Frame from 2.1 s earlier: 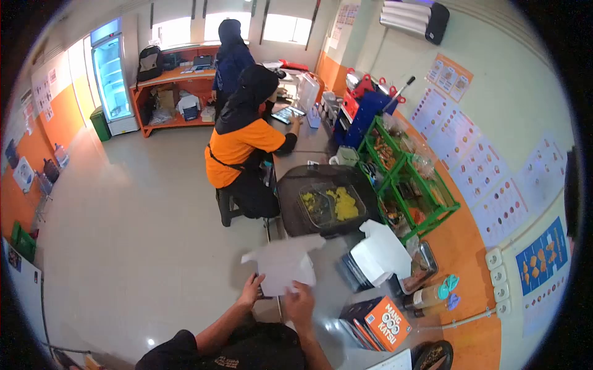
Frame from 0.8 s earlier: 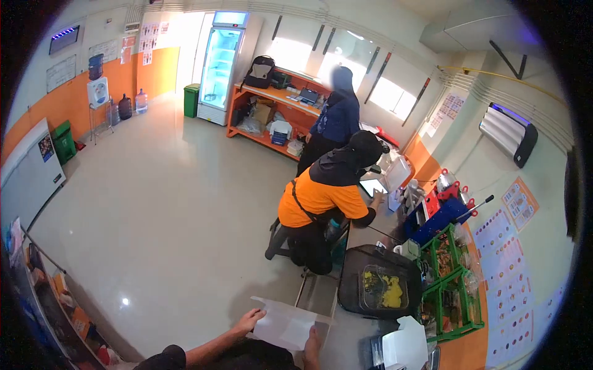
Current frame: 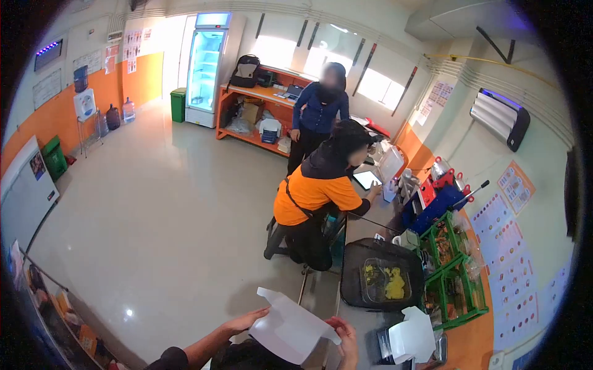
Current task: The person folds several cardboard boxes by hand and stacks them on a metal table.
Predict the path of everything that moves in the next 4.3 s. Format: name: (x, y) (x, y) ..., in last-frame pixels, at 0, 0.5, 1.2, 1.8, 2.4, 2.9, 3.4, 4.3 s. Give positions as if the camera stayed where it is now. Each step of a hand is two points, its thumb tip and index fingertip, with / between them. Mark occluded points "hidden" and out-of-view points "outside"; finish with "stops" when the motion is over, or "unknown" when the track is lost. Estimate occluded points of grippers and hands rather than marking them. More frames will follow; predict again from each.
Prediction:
orange and navy cardboard box: (290, 328) (273, 337) (287, 318) (276, 326) (289, 318) (290, 345) (288, 348) (316, 337)
left hand: (265, 308)/(269, 307) (263, 305)/(270, 309) (273, 308)/(279, 311) (269, 297)/(264, 290) (275, 294)/(281, 286) (280, 321)/(283, 320) (283, 327)/(283, 326) (304, 312)/(302, 312)
right hand: (345, 324)/(334, 315) (336, 360)/(307, 319) (307, 323)/(316, 303) (306, 330)/(307, 327) (321, 319)/(319, 316) (315, 331)/(314, 334) (308, 345)/(304, 342) (350, 312)/(347, 302)

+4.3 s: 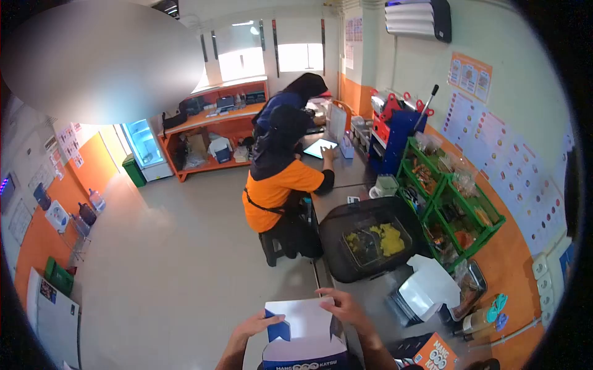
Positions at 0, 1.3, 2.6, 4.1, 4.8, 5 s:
orange and navy cardboard box: (302, 337) (307, 366) (309, 357) (359, 324) stops
left hand: (282, 316)/(283, 316) (287, 347)/(286, 346) (272, 339)/(275, 337) (334, 318)/(338, 306) (348, 313)/(341, 311) (346, 313)/(338, 310)
right hand: (321, 302)/(317, 292) (307, 341)/(303, 338) (313, 329)/(308, 326) (386, 321)/(388, 315) (388, 322)/(384, 318) (391, 320)/(383, 317)

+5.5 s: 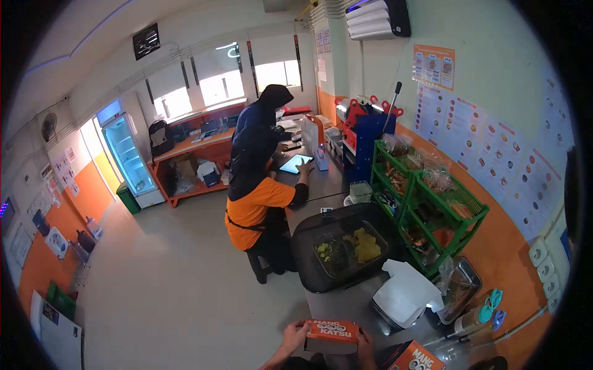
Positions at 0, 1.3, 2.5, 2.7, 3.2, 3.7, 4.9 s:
left hand: (309, 319)/(307, 320) (312, 316)/(308, 319) (320, 319)/(317, 316) (322, 318)/(318, 317) (318, 326)/(312, 315) (315, 325)/(311, 321) (313, 324)/(313, 326)
right hand: (357, 331)/(356, 327) (355, 326)/(353, 324) (360, 327)/(361, 322) (361, 327)/(362, 322) (356, 332)/(364, 323) (355, 331)/(363, 322) (327, 330)/(338, 314)

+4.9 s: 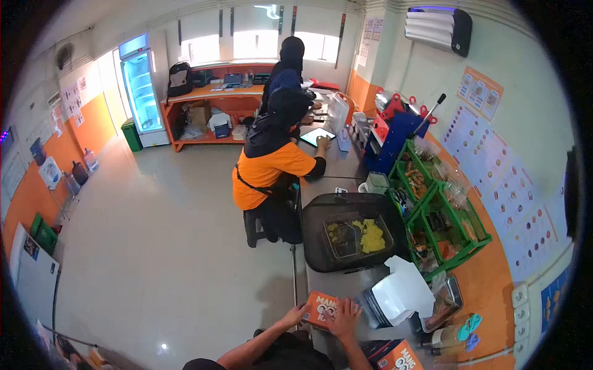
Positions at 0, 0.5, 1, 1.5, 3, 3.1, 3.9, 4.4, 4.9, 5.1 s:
orange and navy cardboard box: (324, 311) (317, 303) (281, 294) (297, 306) (354, 322) (376, 335) (410, 366) stops
left hand: (310, 303)/(307, 304) (303, 304)/(296, 294) (274, 289)/(270, 285) (288, 296)/(290, 294) (334, 340)/(331, 326) (347, 352)/(347, 335) (374, 368)/(384, 349) (373, 368)/(383, 345) outside/(389, 344) (341, 356)/(342, 337)
right hand: (324, 312)/(339, 297) (313, 318)/(329, 296) (289, 304)/(304, 284) (309, 294)/(311, 289) (343, 356)/(358, 341) (369, 367)/(382, 353) outside outside outside outside

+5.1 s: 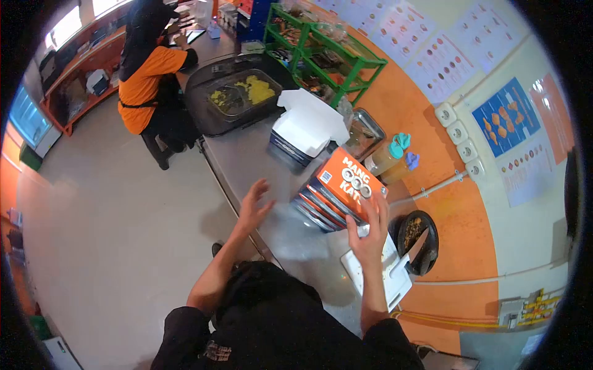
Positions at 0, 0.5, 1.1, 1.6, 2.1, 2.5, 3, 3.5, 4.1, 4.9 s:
orange and navy cardboard box: (308, 125) (305, 121) (213, 124) (197, 141) (203, 129) (208, 119) (214, 122) (188, 135) (194, 172) (199, 190)
nested stack of open cardboard boxes: (297, 141) (297, 136) (210, 138) (198, 154) (233, 113) (287, 98) (302, 106) (291, 129) stops
left hand: (272, 200)/(262, 179) (203, 310)/(205, 310) (157, 184)/(143, 176) (185, 167)/(163, 147) (194, 142)/(180, 122) (194, 137)/(178, 120) (202, 142)/(183, 127) (176, 158)/(159, 148) (166, 177)/(168, 174) (165, 187)/(169, 188)
right hand: (346, 216)/(359, 199) (272, 144)/(283, 130) (207, 154)/(211, 154) (198, 159)/(198, 155) (234, 118)/(235, 114) (272, 102)/(275, 102) (278, 112)/(280, 110) (253, 129)/(258, 130) (223, 147)/(220, 147) (222, 159)/(221, 166)

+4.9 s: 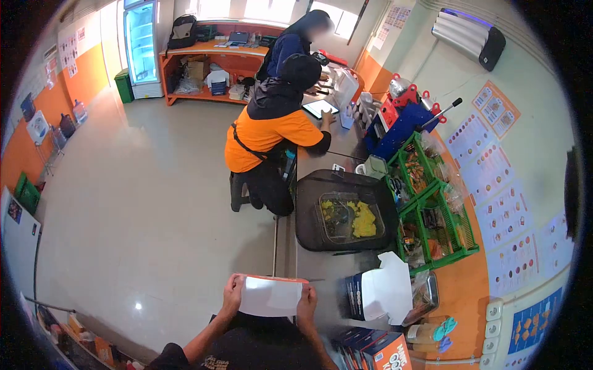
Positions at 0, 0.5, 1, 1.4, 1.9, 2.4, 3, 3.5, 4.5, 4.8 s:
orange and navy cardboard box: (270, 296) (269, 293) (268, 287) (259, 281) (254, 307) (255, 295) (246, 300) (255, 300) (275, 314) (272, 310)
left hand: (240, 275)/(242, 273) (237, 274)/(242, 272) (238, 272)/(239, 268) (227, 271)/(231, 269) (236, 281)/(246, 282) (238, 284)/(246, 286) (224, 265)/(217, 263) (228, 278)/(226, 269) (255, 301)/(261, 293) (252, 299)/(255, 293)
right hand: (306, 284)/(300, 285) (300, 281)/(296, 276) (300, 277)/(297, 272) (318, 274)/(310, 264) (273, 321)/(257, 277) (265, 291)/(272, 273) (258, 289)/(255, 280) (277, 284)/(277, 279) (289, 296)/(287, 293) (286, 303)/(283, 295)

